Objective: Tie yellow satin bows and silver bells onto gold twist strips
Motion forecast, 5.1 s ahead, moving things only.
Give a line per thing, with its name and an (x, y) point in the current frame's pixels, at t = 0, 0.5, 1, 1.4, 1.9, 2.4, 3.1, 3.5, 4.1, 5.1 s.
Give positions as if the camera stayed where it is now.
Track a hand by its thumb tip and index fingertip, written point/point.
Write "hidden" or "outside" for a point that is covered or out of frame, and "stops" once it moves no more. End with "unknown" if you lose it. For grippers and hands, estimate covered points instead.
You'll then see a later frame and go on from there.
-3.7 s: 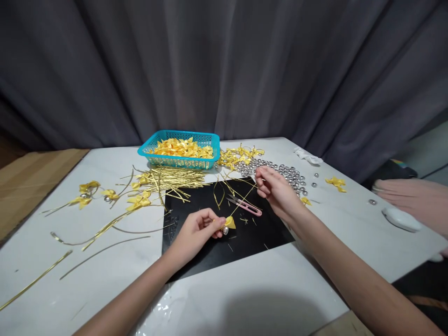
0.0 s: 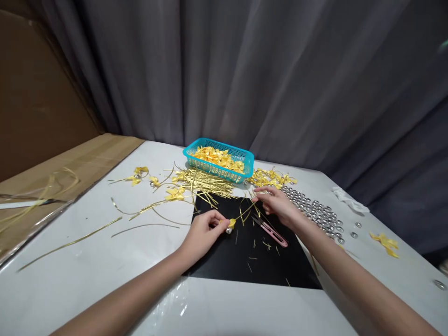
yellow satin bow with silver bell and gold cord: (231, 225) (224, 228) (222, 227) (220, 227) (223, 226) (226, 225) (225, 225) (225, 226) hidden (223, 224)
gold twist strip: hidden hidden hidden (208, 194) (246, 239) (234, 224) (228, 234) (229, 235) (237, 225) (242, 254)
left hand: (231, 221)/(228, 228) (220, 222)/(220, 229) (218, 221)/(219, 224) (215, 204)/(214, 198) (231, 215)/(233, 213) (228, 212)/(225, 219) (218, 217)/(213, 220) (218, 221)/(211, 224) (232, 240)/(232, 244) (236, 233)/(240, 238)
right hand: (256, 193)/(255, 191) (211, 182)/(213, 176) (217, 182)/(213, 173) (216, 193)/(213, 196) (239, 231)/(238, 226) (243, 232)/(241, 233) (234, 233)/(232, 236) unknown

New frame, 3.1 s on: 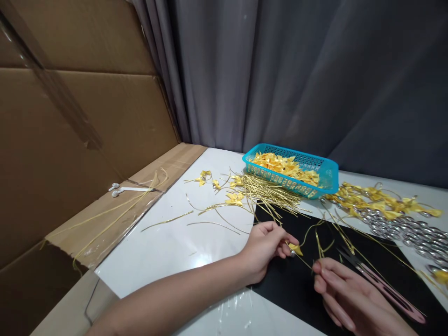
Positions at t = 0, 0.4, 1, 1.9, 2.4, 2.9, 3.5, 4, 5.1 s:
gold twist strip: (306, 263) (306, 265) (318, 255) (333, 300) (332, 300) (330, 277) (328, 275) (330, 279) (329, 280)
left hand: (289, 236)/(283, 239) (289, 241)/(280, 243) (312, 273)/(311, 279) (321, 266)/(326, 275) (331, 280)/(331, 279) (314, 256)/(314, 259) (326, 258)/(303, 259) (328, 271)/(320, 279) (328, 273)/(319, 283)

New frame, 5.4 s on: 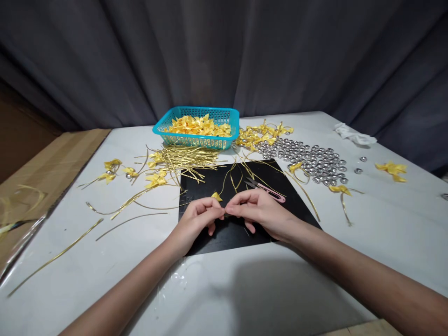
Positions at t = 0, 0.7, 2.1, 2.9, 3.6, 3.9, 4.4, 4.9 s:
gold twist strip: (225, 213) (226, 216) (233, 193) (238, 195) (238, 192) (233, 201) (226, 209) (225, 210)
left hand: (226, 208)/(221, 219) (226, 210)/(225, 222) (212, 196)/(211, 199) (214, 194)/(211, 189) (214, 199)/(214, 194) (220, 201)/(213, 192) (222, 202)/(213, 194) (217, 197)/(218, 196)
right hand: (223, 210)/(225, 214) (220, 216)/(226, 216) (236, 190)/(240, 196) (240, 197)/(245, 201) (240, 187)/(246, 193) (231, 200)/(236, 206) (229, 208)/(231, 215) (229, 211)/(227, 216)

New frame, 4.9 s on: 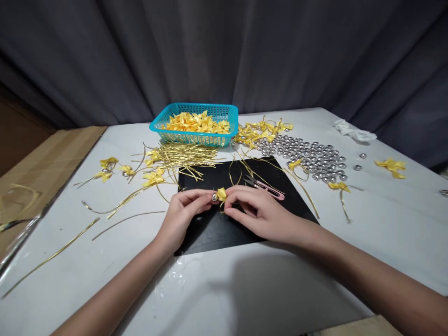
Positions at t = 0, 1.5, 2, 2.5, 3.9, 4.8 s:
yellow satin bow with silver bell and gold cord: (220, 195) (199, 184) (209, 191) (221, 200) (199, 182) (225, 207)
gold twist strip: (223, 208) (223, 224) (234, 201) (244, 190) hidden (229, 210)
left hand: (215, 195)/(216, 194) (200, 188)/(201, 187) (218, 198)/(217, 190) (218, 195)/(227, 197) (198, 179)/(200, 181) (226, 202)/(228, 205)
right hand: (227, 210)/(225, 214) (228, 224)/(235, 227) (241, 197)/(246, 201) (252, 184)/(254, 188) unknown

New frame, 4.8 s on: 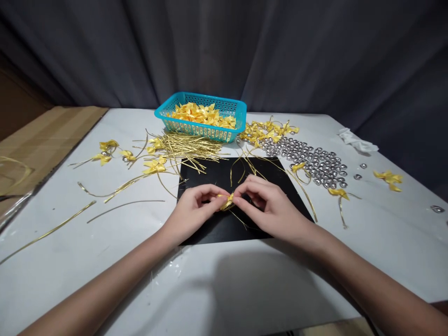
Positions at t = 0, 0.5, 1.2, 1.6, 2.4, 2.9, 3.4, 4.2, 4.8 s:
yellow satin bow with silver bell and gold cord: (228, 202) (230, 207) (226, 206) (224, 203) (224, 203) (224, 209) (230, 202) (215, 185) (209, 178)
gold twist strip: (232, 204) (236, 216) (229, 210) (232, 209) (231, 216) (231, 219) (231, 217) (218, 202) (216, 194)
left hand: (230, 196)/(232, 199) (234, 202)/(233, 202) (234, 205)/(230, 202) (234, 208)/(227, 205) (234, 207)/(227, 208) (235, 211)/(231, 220) (226, 202)/(225, 211) (215, 186)/(212, 191) (209, 179)/(207, 185)
right hand: (234, 197)/(234, 203) (236, 197)/(235, 203) (234, 201)/(234, 207) (234, 201)/(234, 207) (231, 204)/(233, 210) (230, 210)/(232, 216) (232, 193)/(222, 200) (233, 198)/(234, 211) (266, 175)/(268, 195)

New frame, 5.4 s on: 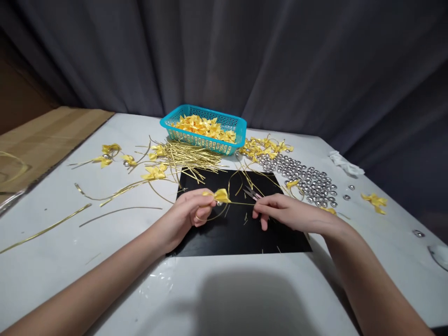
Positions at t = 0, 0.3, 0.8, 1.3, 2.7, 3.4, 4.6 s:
yellow satin bow with silver bell and gold cord: (219, 196) (226, 205) (226, 231) (216, 196) (212, 189) (221, 198) (228, 202)
gold twist strip: (218, 215) (220, 228) (230, 238) (215, 214) (211, 206) (219, 219) (222, 218)
left hand: (217, 198)/(208, 210) (223, 204)/(219, 217) (225, 232)/(219, 239) (217, 197)/(211, 207) (212, 190)/(210, 198) (220, 197)/(217, 209) (224, 202)/(223, 215)
right hand: (250, 206)/(254, 220) (251, 201)/(253, 215) (263, 184)/(271, 203) (251, 256)/(236, 263) (225, 255)/(229, 266) (266, 216)/(263, 235) (240, 215)/(243, 232)

